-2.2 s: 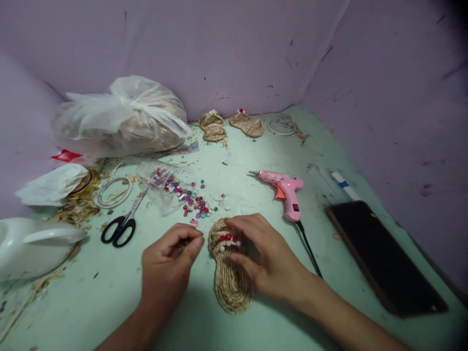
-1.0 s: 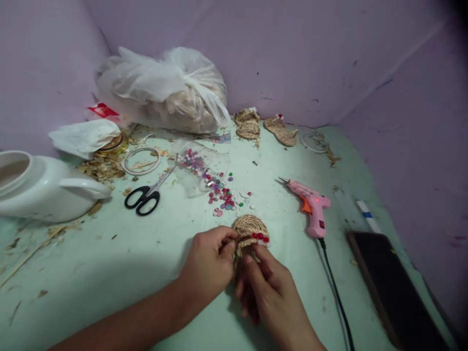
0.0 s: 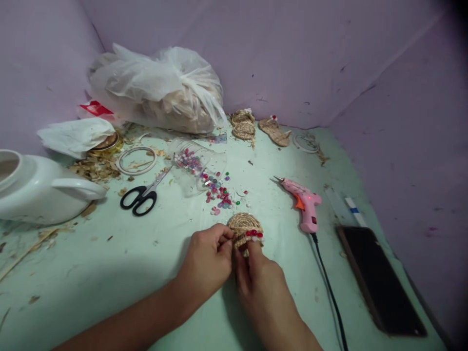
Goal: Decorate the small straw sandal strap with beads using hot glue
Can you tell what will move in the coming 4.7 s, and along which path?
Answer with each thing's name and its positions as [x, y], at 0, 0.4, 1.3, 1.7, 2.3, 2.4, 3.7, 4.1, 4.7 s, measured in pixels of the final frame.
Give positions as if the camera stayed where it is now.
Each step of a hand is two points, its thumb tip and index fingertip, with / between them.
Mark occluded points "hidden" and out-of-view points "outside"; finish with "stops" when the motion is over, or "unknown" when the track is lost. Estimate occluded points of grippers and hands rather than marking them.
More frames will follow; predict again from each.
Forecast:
woven straw sandal with red and white beads: [246, 249] [248, 254] [248, 254] [248, 254] [251, 258] stops
small white bead: hidden [251, 262] [250, 262] [245, 244] [248, 238] stops
left hand: [229, 245]/[237, 243] [238, 253]/[245, 262] [241, 264]/[251, 276] [239, 243]/[245, 251] [242, 237]/[246, 243] [242, 237]/[246, 242] [243, 240]/[245, 242] [248, 233]/[241, 238] [250, 233]/[241, 238]
right hand: [239, 253]/[238, 259] [253, 259]/[250, 270] [253, 257]/[249, 270] [270, 249]/[263, 247] [260, 244]/[255, 217] [260, 244]/[255, 217] [263, 242]/[258, 214] [268, 236]/[261, 213] [268, 234]/[261, 213]

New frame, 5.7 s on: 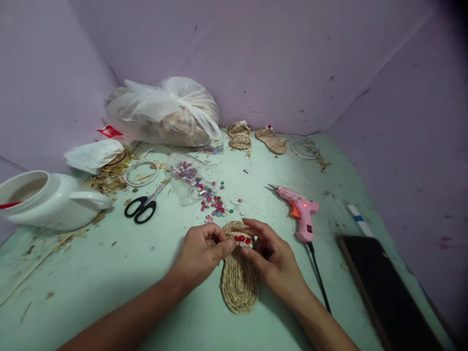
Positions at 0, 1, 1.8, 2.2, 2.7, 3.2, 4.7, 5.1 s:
left hand: [237, 241]/[225, 247] [234, 240]/[222, 247] [204, 224]/[197, 226] [198, 217]/[195, 230] [197, 211]/[200, 221] [203, 213]/[206, 222] [212, 204]/[214, 213] [232, 195]/[232, 194]
right hand: [244, 248]/[242, 222] [246, 256]/[247, 221] [300, 231]/[299, 233] [275, 191]/[272, 193] [266, 188]/[261, 189] [268, 202]/[272, 205] [235, 190]/[231, 193] [241, 188]/[238, 197]

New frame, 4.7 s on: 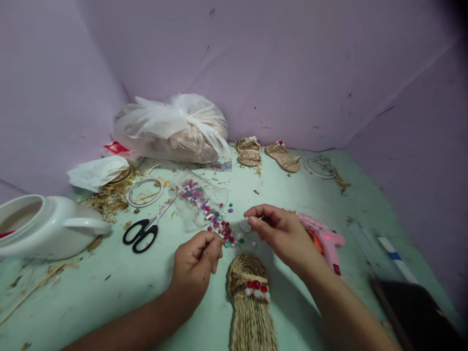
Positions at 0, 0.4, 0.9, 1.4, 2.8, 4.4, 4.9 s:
pink hot glue gun: [320, 234] [320, 234] [320, 234] [320, 234] [349, 303] [375, 234] [310, 185]
small white bead: hidden [254, 222] [249, 227] [246, 231] hidden hidden hidden
left hand: [221, 237]/[223, 247] [245, 228]/[246, 226] [245, 230]/[249, 238] [242, 232]/[246, 238] [235, 229]/[232, 226] unknown
right hand: [247, 219]/[242, 221] [257, 225]/[253, 230] [246, 224]/[255, 240] [269, 233]/[270, 243] [352, 329]/[324, 319] [434, 276]/[347, 235] [319, 214]/[301, 210]

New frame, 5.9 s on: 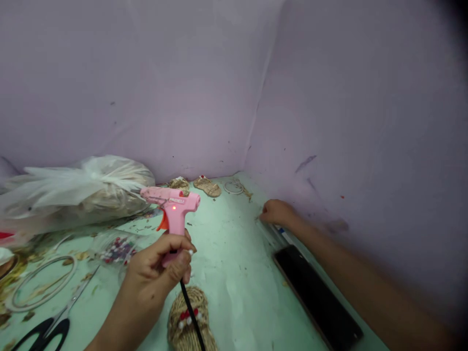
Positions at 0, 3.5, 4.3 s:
pink hot glue gun: [174, 205] [194, 240] [188, 228]
translucent glue stick: [269, 231] [270, 228] [240, 227]
left hand: [188, 253]/[190, 252] [208, 316]/[213, 319] [200, 301]/[206, 299]
right hand: [260, 211]/[262, 207] [240, 241]/[215, 238] [226, 233]/[222, 230]

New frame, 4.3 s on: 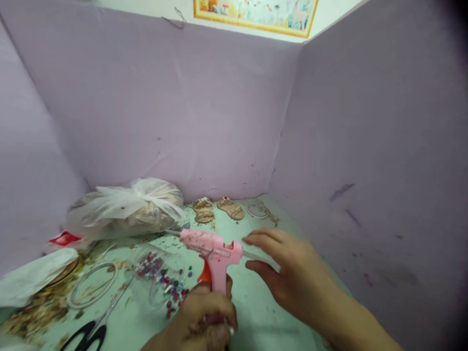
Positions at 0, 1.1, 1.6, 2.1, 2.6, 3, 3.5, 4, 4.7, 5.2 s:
pink hot glue gun: [216, 253] [291, 307] outside outside [287, 350] outside outside [256, 262] [236, 262] [236, 262]
translucent glue stick: [271, 262] [348, 305] [364, 330] [350, 328] [346, 327] [350, 328] [353, 329] [301, 259] [270, 256] [270, 256]
left hand: [228, 337]/[232, 336] [192, 316]/[193, 321] [193, 321]/[195, 326] [194, 320]/[195, 326] [193, 321]/[195, 327] [192, 322]/[194, 327] [192, 322]/[194, 327] [192, 323]/[193, 325] [207, 322]/[201, 340] outside
right hand: [254, 264]/[250, 260] [294, 332]/[286, 338] outside outside outside outside outside [260, 270]/[256, 287] outside outside

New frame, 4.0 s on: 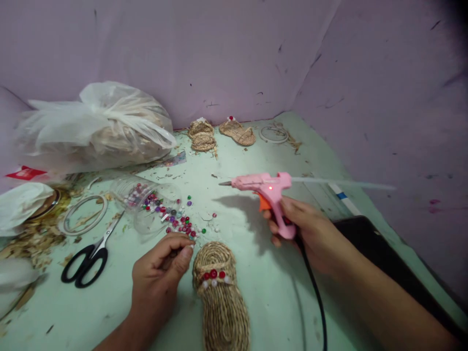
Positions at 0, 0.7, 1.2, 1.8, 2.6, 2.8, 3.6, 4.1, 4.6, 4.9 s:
woven straw sandal with red and white beads: [220, 300] [219, 292] [234, 267] [233, 267] [234, 268] [234, 268] [233, 269] [233, 269] [226, 266] [222, 267]
pink hot glue gun: [268, 189] [240, 191] stops
translucent glue stick: [342, 183] [288, 182] stops
small white bead: hidden hidden hidden [193, 295] [188, 292] [191, 289] [203, 292] [203, 292] [205, 281] [205, 279]
left hand: [189, 250]/[191, 251] [204, 252]/[200, 264] [193, 289]/[194, 296] [190, 298]/[198, 303] [188, 301]/[183, 298] [191, 292]/[188, 293] [197, 296]/[202, 305] [199, 297]/[199, 305] [193, 279]/[204, 279] [194, 279]/[208, 287]
right hand: [276, 199]/[267, 216] [263, 334]/[246, 312] [216, 315]/[231, 305] [217, 323]/[226, 301] [217, 319]/[224, 301] [216, 321]/[223, 303] [220, 320]/[222, 302] [221, 319]/[221, 303] [228, 309]/[230, 292] [225, 313]/[227, 290]

